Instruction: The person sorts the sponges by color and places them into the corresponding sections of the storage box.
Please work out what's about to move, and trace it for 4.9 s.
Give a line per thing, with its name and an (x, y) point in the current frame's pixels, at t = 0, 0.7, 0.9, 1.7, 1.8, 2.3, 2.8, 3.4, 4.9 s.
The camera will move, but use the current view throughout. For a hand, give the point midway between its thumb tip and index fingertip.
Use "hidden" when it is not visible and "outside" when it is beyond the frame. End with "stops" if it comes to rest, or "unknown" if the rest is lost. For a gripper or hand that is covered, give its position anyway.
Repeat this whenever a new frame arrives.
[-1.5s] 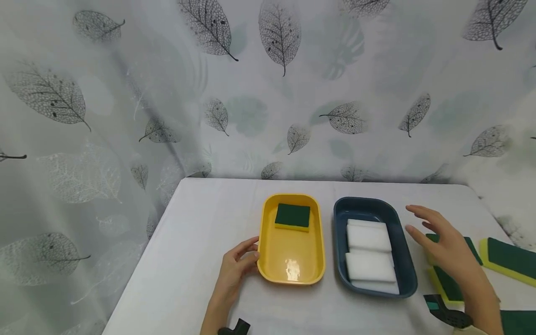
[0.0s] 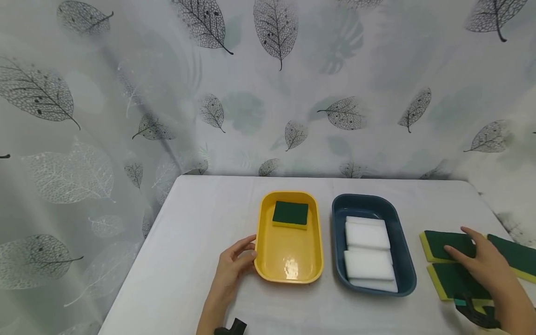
green and yellow sponge: (447, 247) (447, 246) (447, 245) (454, 237) (452, 234) (431, 223) (410, 216) (384, 216) (309, 233)
right hand: (460, 234) (462, 231) (464, 229) (481, 223) (477, 220) (452, 217) (432, 213) (406, 212) (327, 235)

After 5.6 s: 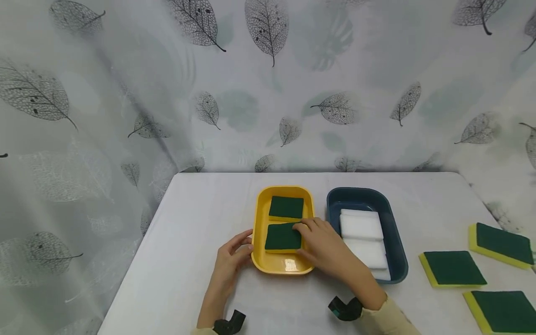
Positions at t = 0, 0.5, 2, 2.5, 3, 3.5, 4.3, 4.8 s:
right hand: (297, 242) (299, 237) (301, 235) (327, 233) (381, 224) (443, 248) (448, 260) unknown

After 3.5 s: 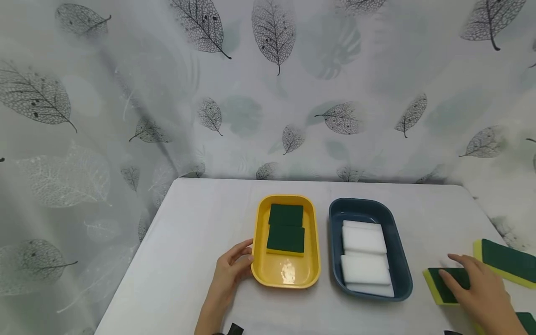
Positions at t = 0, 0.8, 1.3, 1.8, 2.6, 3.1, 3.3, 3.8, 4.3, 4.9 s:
green and yellow sponge: (451, 285) (452, 284) hidden hidden (402, 254) (360, 254) (338, 254) (306, 258) (288, 258) (281, 266)
right hand: (448, 264) (453, 276) unknown

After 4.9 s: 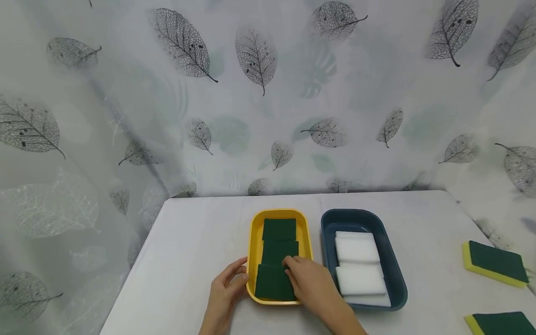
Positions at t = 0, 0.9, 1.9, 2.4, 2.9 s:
right hand: (286, 272) (285, 275) (287, 275) (284, 275) (312, 260)

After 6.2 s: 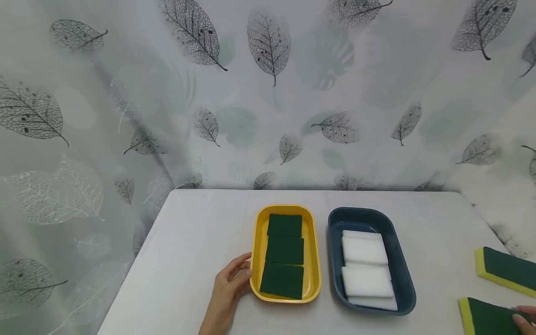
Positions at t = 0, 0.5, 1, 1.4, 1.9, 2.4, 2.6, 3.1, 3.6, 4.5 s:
green and yellow sponge: hidden hidden (471, 269) (428, 243) (368, 229) (333, 222) (320, 221) (291, 225) (285, 232) (284, 230)

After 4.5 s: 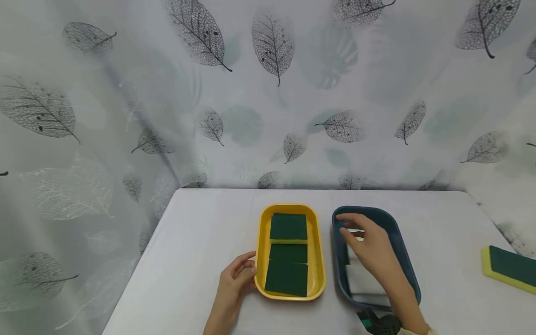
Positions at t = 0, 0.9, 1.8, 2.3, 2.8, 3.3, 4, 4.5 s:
green and yellow sponge: (511, 268) (511, 268) (517, 265) (518, 266) (509, 260) (480, 237) (410, 217) (369, 220)
right hand: (343, 224) (514, 244) outside outside outside (497, 236) (425, 219) (382, 223)

